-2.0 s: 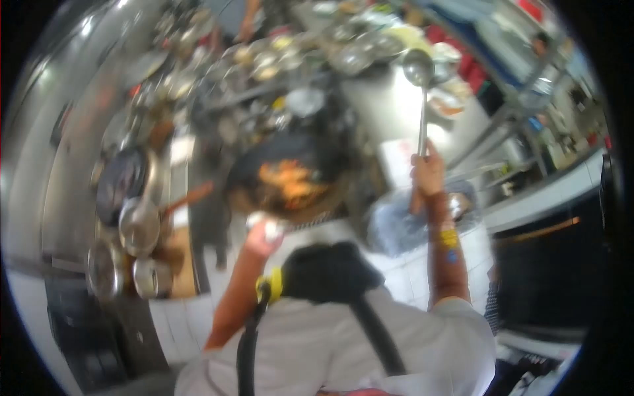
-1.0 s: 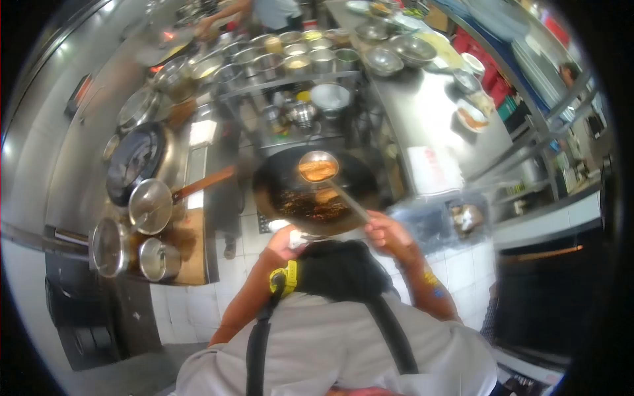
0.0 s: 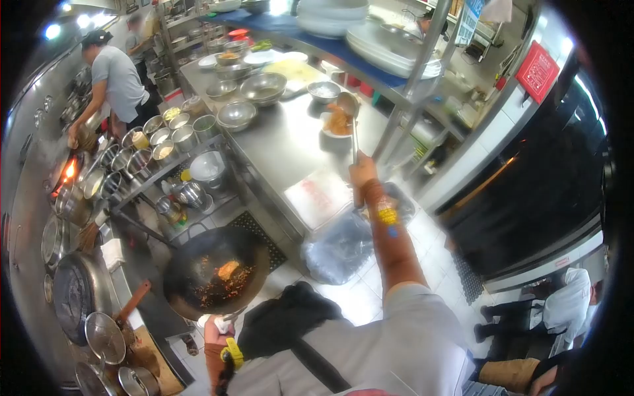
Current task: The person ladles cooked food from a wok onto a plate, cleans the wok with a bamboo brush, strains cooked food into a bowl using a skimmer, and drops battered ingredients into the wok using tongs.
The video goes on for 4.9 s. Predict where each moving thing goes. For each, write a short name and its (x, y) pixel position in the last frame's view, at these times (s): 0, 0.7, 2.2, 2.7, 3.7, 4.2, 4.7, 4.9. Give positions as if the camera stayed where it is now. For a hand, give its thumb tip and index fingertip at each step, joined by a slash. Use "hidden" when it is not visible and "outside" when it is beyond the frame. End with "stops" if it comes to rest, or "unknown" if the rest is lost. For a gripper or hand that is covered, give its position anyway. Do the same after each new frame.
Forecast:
large black wok: (216, 272) (208, 268) (198, 222) (235, 140) (285, 89) (276, 79) (275, 78) (276, 74)
long steel ladle: (355, 137) (273, 184) (274, 183) (352, 134) (306, 108) (293, 111) (323, 110) (315, 115)
white folded cloth: (216, 323) (211, 313) (191, 290) (202, 202) (246, 126) (239, 111) (241, 110) (247, 104)
single orange fried piece: (228, 269) (218, 262) (230, 150) (344, 101) hidden hidden hidden hidden
left hand: (220, 314)/(224, 312) (215, 303)/(219, 298) (199, 284)/(201, 282) (211, 198)/(216, 197) (256, 125)/(257, 126) (251, 114)/(250, 115) (251, 110)/(250, 112) (257, 104)/(257, 105)
right hand: (355, 164)/(354, 154) (307, 247)/(304, 221) (308, 223)/(302, 206) (351, 175)/(359, 158) (325, 151)/(323, 131) (314, 160)/(314, 143) (340, 150)/(340, 134) (331, 157)/(332, 141)

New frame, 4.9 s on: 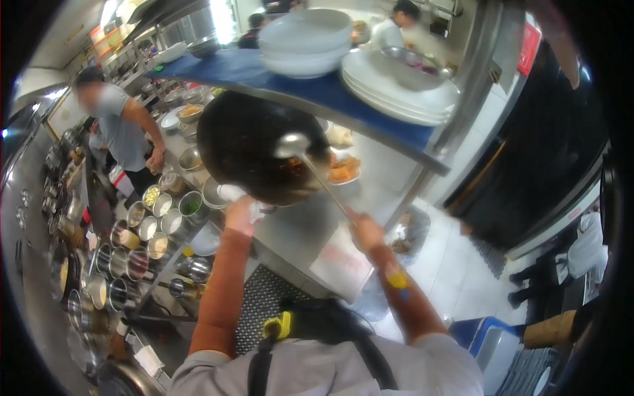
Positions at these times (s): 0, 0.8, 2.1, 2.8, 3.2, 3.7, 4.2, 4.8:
large black wok: (263, 148) (259, 136) (204, 316) (130, 356) outside outside stops
long steel ladle: (322, 181) (363, 189) (291, 264) (343, 178) (214, 206) (60, 314) (62, 335) (68, 352)
white folded cloth: (241, 199) (245, 182) (223, 374) outside outside outside outside outside
left hand: (253, 196)/(253, 196) (256, 175)/(256, 176) (224, 370)/(226, 366) outside outside outside stops
right hand: (354, 228)/(350, 208) (397, 242)/(389, 223) (342, 278)/(324, 276) (351, 231)/(356, 209) (247, 254)/(245, 228) (91, 327)/(79, 310) (71, 328)/(71, 329) (61, 330)/(65, 335)

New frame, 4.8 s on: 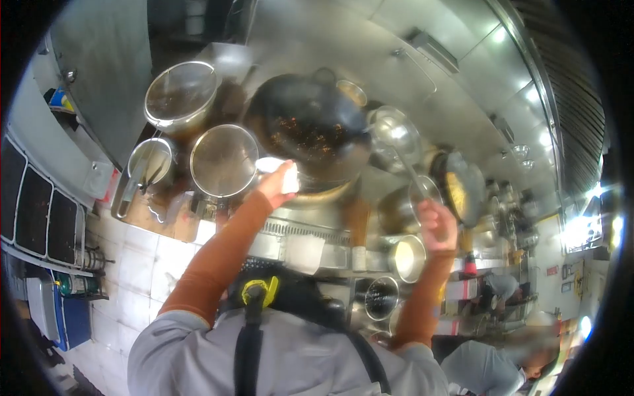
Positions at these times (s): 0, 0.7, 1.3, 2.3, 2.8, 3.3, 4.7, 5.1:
long steel ladle: (410, 170) (408, 154) (415, 149) (395, 175) (406, 180) (366, 163) (365, 184) (389, 197)
white folded cloth: (280, 172) (220, 205) (208, 223) (257, 240) stops
bamboo wok brush: (358, 230) (358, 230) (358, 230) (358, 230) (358, 214) (261, 173) (303, 117) (307, 142)
left hand: (289, 161)/(293, 170) (226, 197)/(235, 197) (215, 219)/(223, 214) (355, 269)/(357, 258) (369, 248)/(368, 225) (237, 249)/(253, 205) (297, 122)/(297, 112) (301, 148)/(300, 136)
right hand: (437, 204)/(427, 199) (411, 188)/(414, 174) (435, 165)/(429, 164) (407, 235)/(411, 215) (417, 243)/(421, 224) (379, 214)/(382, 194) (414, 233)/(417, 229) (383, 262)/(392, 251)

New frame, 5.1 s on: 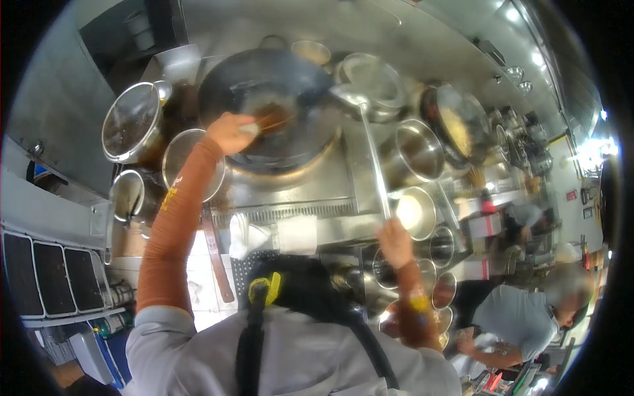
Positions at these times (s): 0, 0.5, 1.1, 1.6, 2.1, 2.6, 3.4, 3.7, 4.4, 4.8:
large black wok: (269, 107) (269, 107) (269, 107) (269, 107) (271, 101) (269, 105) (250, 107) (257, 104) (282, 95) (258, 108)
long steel ladle: (373, 153) (361, 172) stops
white folded cloth: (247, 236) (247, 236) (236, 229) (248, 217) (249, 158) (236, 146) (183, 139) (186, 135) (266, 206) (190, 147)
bamboo wok brush: (263, 122) (264, 135) (313, 131) (253, 130) (294, 133) (299, 83) (355, 147) (374, 152) (344, 131) (401, 70)
left hand: (249, 134)/(248, 120) (258, 159)/(245, 127) (258, 228)/(248, 201) (234, 231)/(226, 216) (248, 149)/(259, 159) (240, 151)/(242, 156) (196, 156)/(197, 159) (200, 154)/(194, 154) (268, 225)/(238, 195) (206, 161)/(199, 156)
right hand: (378, 230)/(387, 215) (357, 222)/(368, 208) (338, 146)/(338, 129) (262, 139)/(256, 121) (305, 146)/(298, 133) (307, 96)/(305, 87) (371, 193)/(383, 177) (392, 195)/(400, 182) (348, 161)/(355, 154) (412, 101)/(419, 90)

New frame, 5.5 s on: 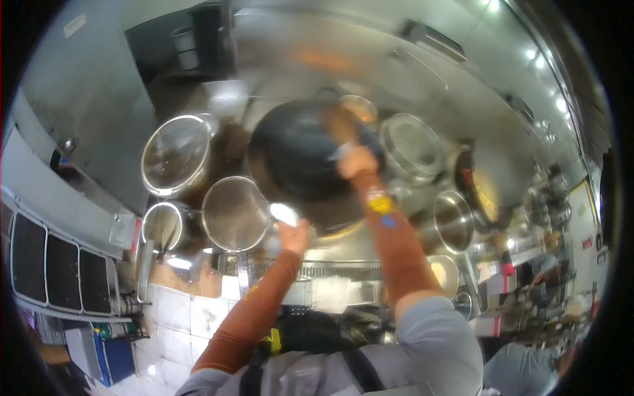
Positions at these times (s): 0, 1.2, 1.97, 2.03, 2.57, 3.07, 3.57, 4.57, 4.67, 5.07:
white folded cloth: (286, 215) (275, 229) (278, 287) stops
bamboo wok brush: (343, 134) (382, 156) (376, 256) (378, 254) stops
off-white square rag: (330, 294) (330, 294) (330, 291) (330, 290) (259, 306) (99, 304) (140, 173) (153, 153) (153, 143) (176, 111)
wire-handled mesh strainer: (176, 152) (176, 152) (176, 152) (176, 152) (176, 152) (177, 145) (325, 135) (352, 168) (346, 167) (295, 156)
steel pot with handles: (182, 160) (182, 160) (182, 160) (182, 160) (182, 160) (182, 160) (178, 162) (193, 153) (196, 153) (220, 143)
reddish-brown cooked meat piece: hidden hidden hidden hidden hidden hidden hidden (192, 153) (195, 155) (226, 143)
left hand: (299, 222)/(292, 217) (295, 235)/(297, 236) (339, 315)/(344, 302) (340, 313)/(346, 300) (245, 312)/(246, 302) (101, 305)/(99, 300) (135, 173)/(136, 178) (156, 152)/(148, 156) (159, 146)/(150, 149) (186, 114)/(174, 115)
right hand: (345, 160)/(349, 158) (404, 200)/(407, 185) (381, 299)/(388, 286) (380, 302)/(386, 289) (251, 311)/(240, 285) (154, 235)/(156, 230) (333, 257)/(331, 241) (375, 274)/(371, 260) (372, 273)/(367, 258) (350, 262)/(342, 242)

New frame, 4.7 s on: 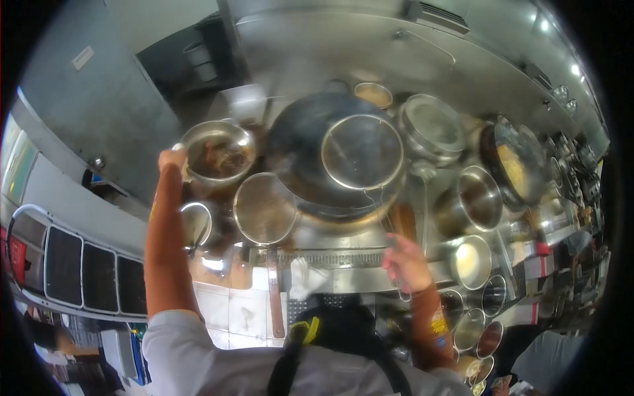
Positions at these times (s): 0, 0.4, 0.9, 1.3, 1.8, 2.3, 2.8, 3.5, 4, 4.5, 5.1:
off-white square rag: (178, 150) (197, 118) (240, 90) (263, 82) (259, 78) (254, 75) (250, 71) (272, 59) (283, 52) (287, 35) (288, 26)
wire-handled mesh strainer: (363, 151) (312, 147) (319, 154) (322, 152) (321, 152) (323, 156) (338, 147) (328, 135) (329, 132) (329, 126) (332, 131)
steel pot with handles: (218, 153) (236, 141) (266, 128) (281, 124) (291, 125) (294, 125) (282, 111) (309, 91) (319, 83) (325, 66) (325, 59)
reddish-brown cooked meat piece: (218, 156) (242, 140) (273, 137) (289, 141) (298, 141) (301, 146) (292, 128) (310, 112) (320, 100) (337, 107) (355, 114)
left hand: (182, 151)/(175, 155) (202, 119)/(191, 122) (244, 97)/(232, 92) (266, 91)/(255, 83) (288, 89)/(281, 83) (295, 93)/(286, 83) (253, 77)/(241, 75) (276, 76)/(273, 69) (288, 68)/(284, 61) (293, 52)/(290, 45) (293, 45)/(291, 35)
right hand: (389, 251)/(385, 236) (363, 239)/(357, 222) (370, 242)/(361, 226) (376, 238)/(365, 222) (378, 236)/(364, 219) (379, 236)/(367, 221) (388, 231)/(379, 217) (392, 217)/(387, 211) (398, 207)/(388, 198) (405, 221)/(391, 206) (411, 242)/(397, 220)

